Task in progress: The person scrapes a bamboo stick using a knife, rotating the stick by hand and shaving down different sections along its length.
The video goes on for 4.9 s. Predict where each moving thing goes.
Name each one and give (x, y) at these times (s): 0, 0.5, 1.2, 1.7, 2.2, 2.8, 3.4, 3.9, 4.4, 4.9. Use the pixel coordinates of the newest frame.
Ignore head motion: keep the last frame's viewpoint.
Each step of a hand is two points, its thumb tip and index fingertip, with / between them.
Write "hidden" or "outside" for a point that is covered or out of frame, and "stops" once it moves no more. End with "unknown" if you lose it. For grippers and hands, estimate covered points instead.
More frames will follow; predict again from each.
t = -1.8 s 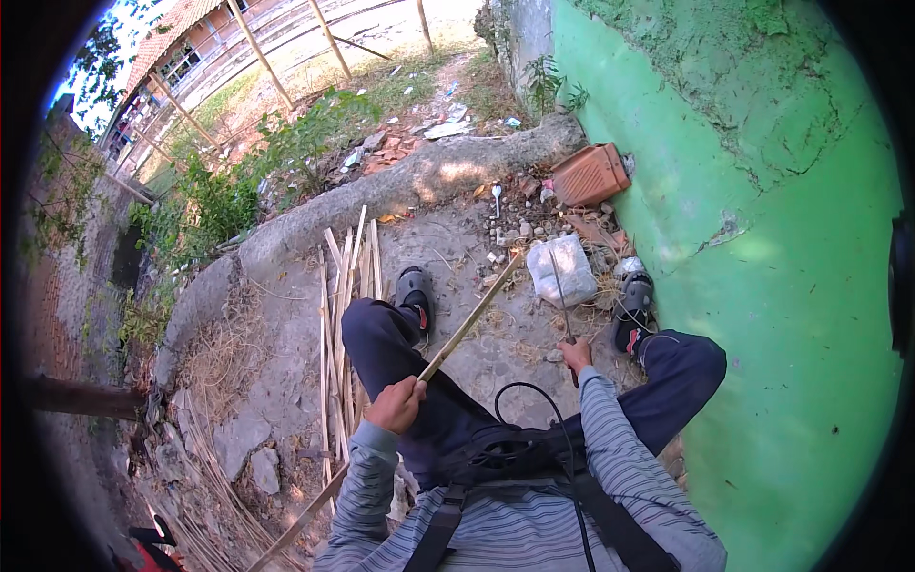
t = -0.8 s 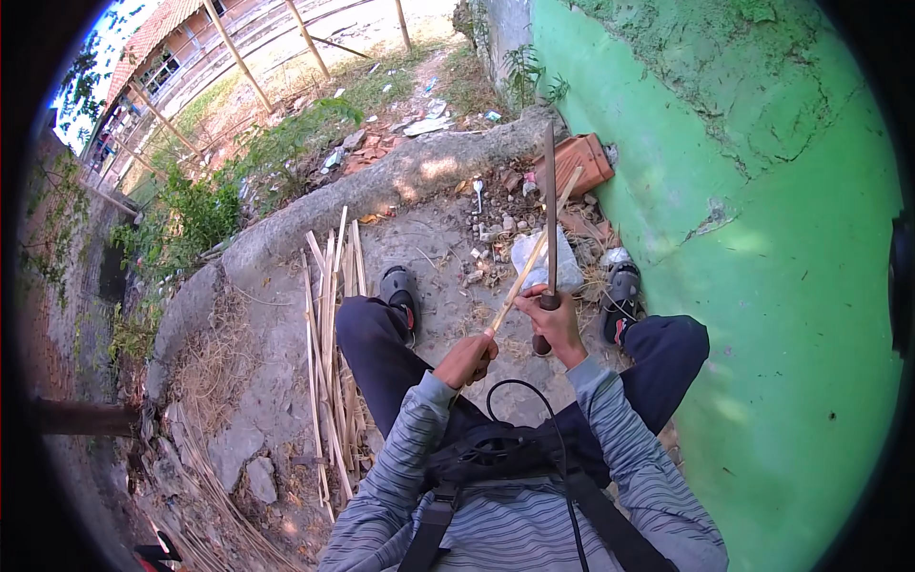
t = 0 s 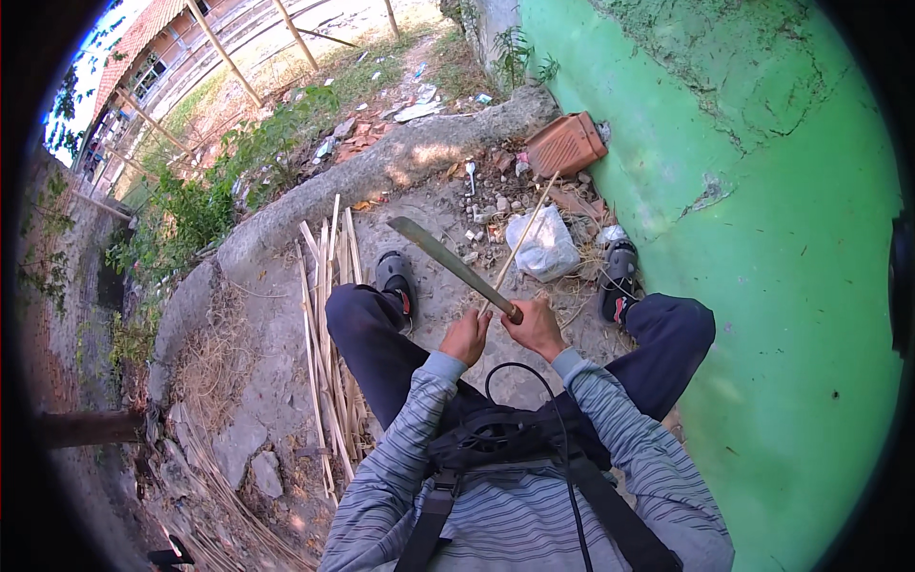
long bamboo stick: (489, 297) (483, 314) (478, 327) (470, 330) (463, 342) (451, 355) (448, 370) (441, 384) (413, 365) (433, 337)
long knife with wooden handle: (457, 266) (461, 269) (483, 251) (471, 260) (460, 276) (489, 248) (491, 268) (514, 250) (530, 293) (515, 316)
left hand: (491, 313)/(479, 323) (482, 328)/(474, 336) (477, 342)/(469, 346) (469, 345)/(459, 349) (462, 357)/(453, 359) (447, 370)/(442, 372) (442, 387)/(436, 391) (432, 398)/(426, 401) (408, 378)/(398, 400) (424, 347)/(429, 369)
right hand: (504, 316)/(512, 316) (508, 316)/(513, 315) (525, 298)/(530, 299) (517, 307)/(521, 303) (518, 308)/(522, 304) (534, 294)/(539, 292) (537, 307)/(540, 300) (549, 295)/(555, 291) (540, 326)/(553, 336) (528, 334)/(537, 347)

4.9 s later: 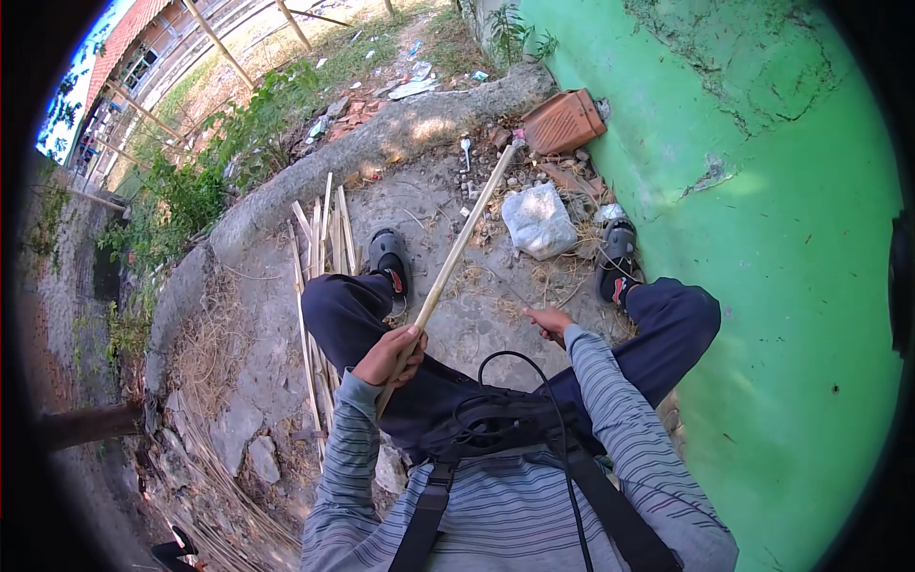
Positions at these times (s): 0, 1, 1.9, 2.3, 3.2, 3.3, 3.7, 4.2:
long bamboo stick: (425, 315) (473, 307) (482, 302) (469, 302) (490, 298) (491, 299) (490, 321) (486, 321)
long knife with wooden handle: (510, 293) (515, 242) (515, 264) (525, 273) (459, 294) (460, 295) (466, 312) (455, 318)
left hand: (416, 325)/(421, 349) (472, 314)/(483, 311) (484, 316)/(478, 298) (466, 313)/(470, 333) (477, 328)/(480, 337) (477, 330)/(480, 340) (480, 351)/(480, 351) (479, 342)/(474, 356)
right hand: (524, 311)/(533, 325) (507, 265)/(491, 270) (499, 280)/(502, 287) (513, 289)/(513, 295) (499, 335)/(505, 336) (499, 338)/(505, 338) (498, 352)/(505, 349) (497, 353)/(501, 349)

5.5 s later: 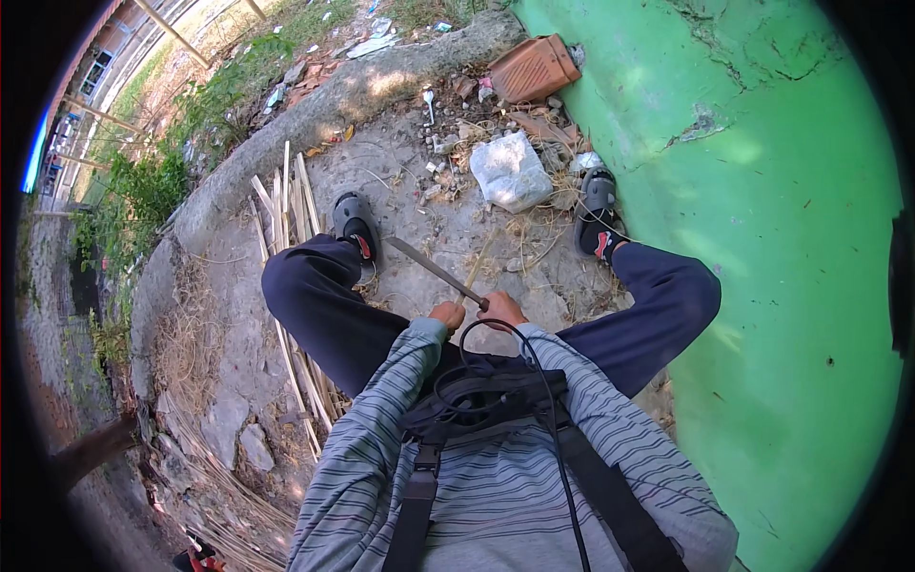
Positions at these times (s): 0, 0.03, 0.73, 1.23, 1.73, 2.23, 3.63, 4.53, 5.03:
long bamboo stick: (469, 280) (468, 280) (451, 286) (363, 353) (370, 369) (370, 374) (372, 382) (384, 381) (394, 387)
long knife with wooden handle: (440, 273) (440, 273) (438, 255) (437, 247) (442, 251) (431, 260) (419, 267) (427, 265) (430, 259)
left hand: (459, 310)/(455, 320) (459, 311)/(455, 322) (438, 310)/(429, 309) (442, 294)/(437, 293) (443, 305)/(439, 306) (442, 305)/(438, 308) (438, 310)/(433, 314) (447, 309)/(443, 313) (452, 308)/(449, 313)
right hand: (481, 314)/(485, 310) (480, 313)/(485, 309) (471, 300)/(479, 298) (460, 301)/(470, 301) (470, 300)/(478, 300) (467, 309)/(477, 308) (462, 318)/(471, 313) (466, 315)/(477, 311) (471, 314)/(480, 309)

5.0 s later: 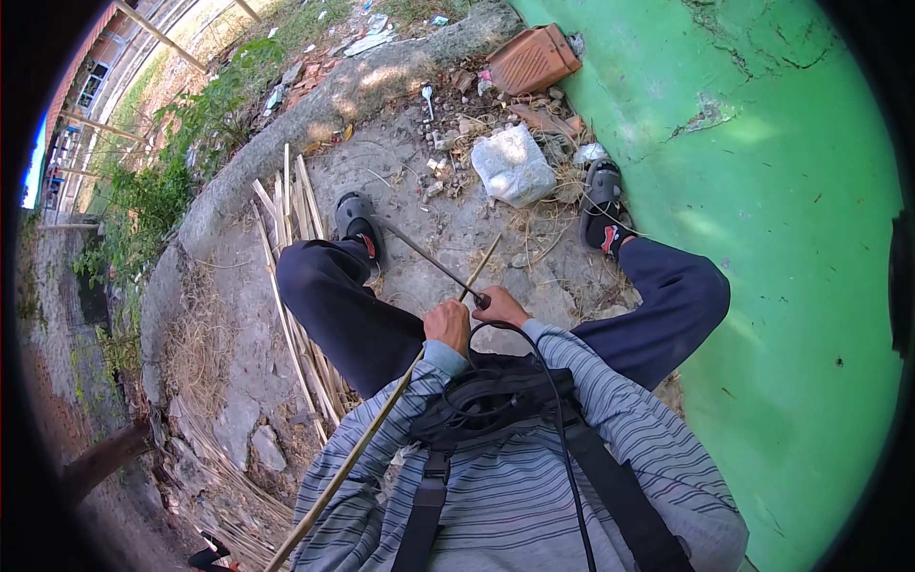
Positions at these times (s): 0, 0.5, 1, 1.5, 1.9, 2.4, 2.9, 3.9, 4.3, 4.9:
long bamboo stick: (399, 392) (403, 392) (405, 390) (405, 390) (401, 391) (406, 394) (404, 390) (362, 392) (357, 402) (363, 380)
long knife with wooden handle: (432, 260) (434, 259) (449, 255) (444, 253) (448, 252) (460, 251) (455, 247) (429, 245) (445, 229) (429, 260)
left hand: (455, 310)/(452, 315) (456, 317)/(452, 318) (457, 315)/(454, 317) (456, 315)/(452, 317) (454, 319)/(450, 318) (457, 314)/(454, 318) (457, 312)/(453, 317) (440, 311)/(430, 318) (435, 313)/(428, 323) (440, 313)/(421, 315)
right hand: (476, 314)/(485, 309) (472, 318)/(482, 315) (479, 313)/(490, 311) (474, 315)/(484, 315) (475, 312)/(484, 312) (482, 307)/(492, 307) (480, 307)/(488, 304) (473, 299)/(480, 297) (484, 288)/(488, 285) (466, 310)/(479, 307)

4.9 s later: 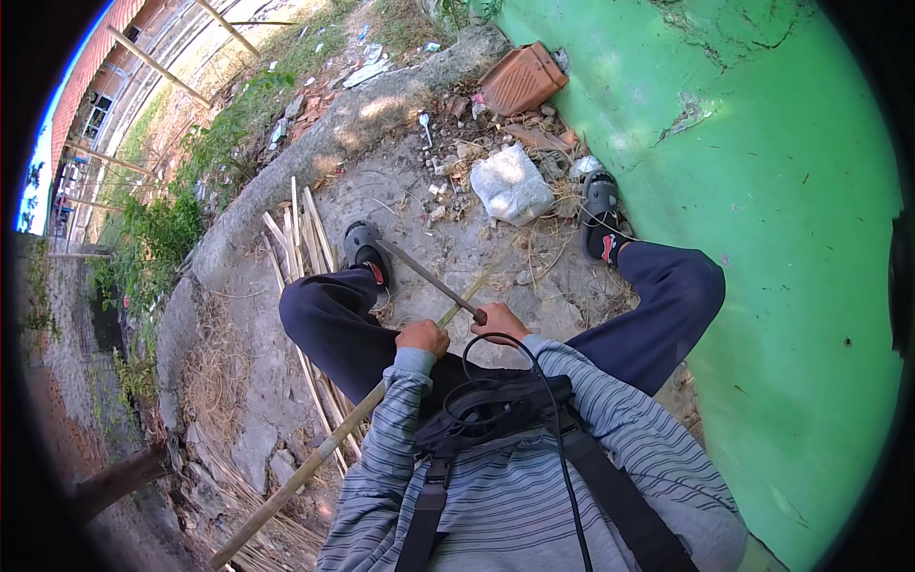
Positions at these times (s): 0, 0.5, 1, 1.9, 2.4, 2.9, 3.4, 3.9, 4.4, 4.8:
long knife with wooden handle: (433, 280) (437, 279) (428, 284) (426, 284) (427, 287) (424, 291) (432, 287) (443, 280) (465, 272) (484, 266)
right hand: (472, 327)/(484, 323) (465, 337)/(479, 337) (472, 338)/(479, 332) (475, 337)/(482, 333) (474, 338)/(481, 332) (472, 338)/(482, 334) (472, 335)/(481, 332) (479, 331)/(488, 327) (492, 321)/(501, 318) (491, 305)/(502, 312)

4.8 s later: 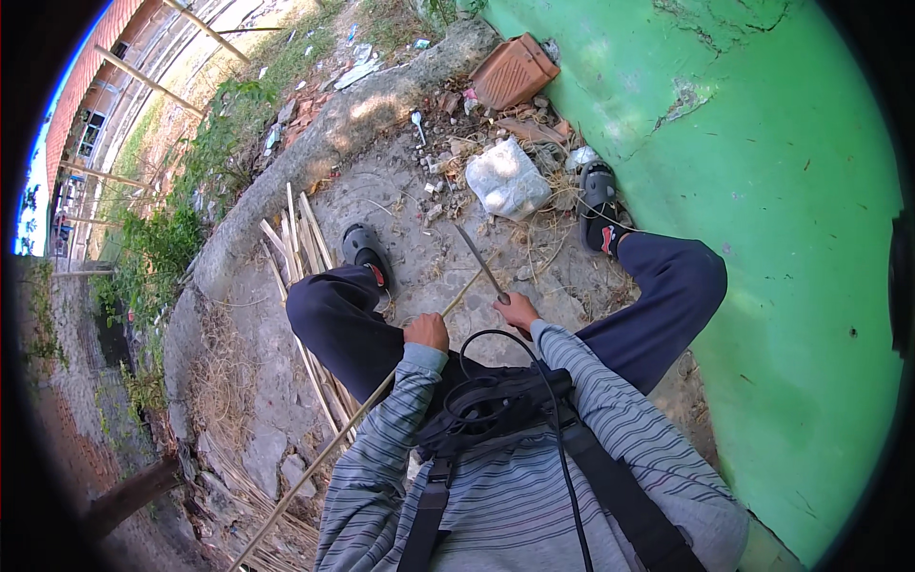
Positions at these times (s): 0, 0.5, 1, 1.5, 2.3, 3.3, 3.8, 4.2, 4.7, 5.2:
long bamboo stick: (372, 399) (358, 368) (358, 369) (367, 385) (378, 382) (373, 396) (370, 399) stops
long knife with wooden handle: (483, 265) (469, 276) (453, 267) (450, 267) (438, 269) (424, 277) (425, 279) (426, 280) (426, 285) (414, 291)
left hand: (439, 324)/(434, 326) (429, 306)/(426, 312) (428, 308)/(426, 313) (433, 317)/(432, 322) (446, 307)/(441, 312) (453, 311)/(443, 311) (452, 317)/(441, 314) (442, 328)/(432, 325) stops
right hand: (492, 303)/(503, 309) (471, 311)/(477, 310) (467, 315)/(482, 312) (469, 314)/(486, 314) (466, 315)/(480, 315) (462, 323)/(473, 319) (463, 325)/(472, 321) (462, 323)/(474, 321) (464, 328)/(475, 326) (460, 330)/(469, 326)

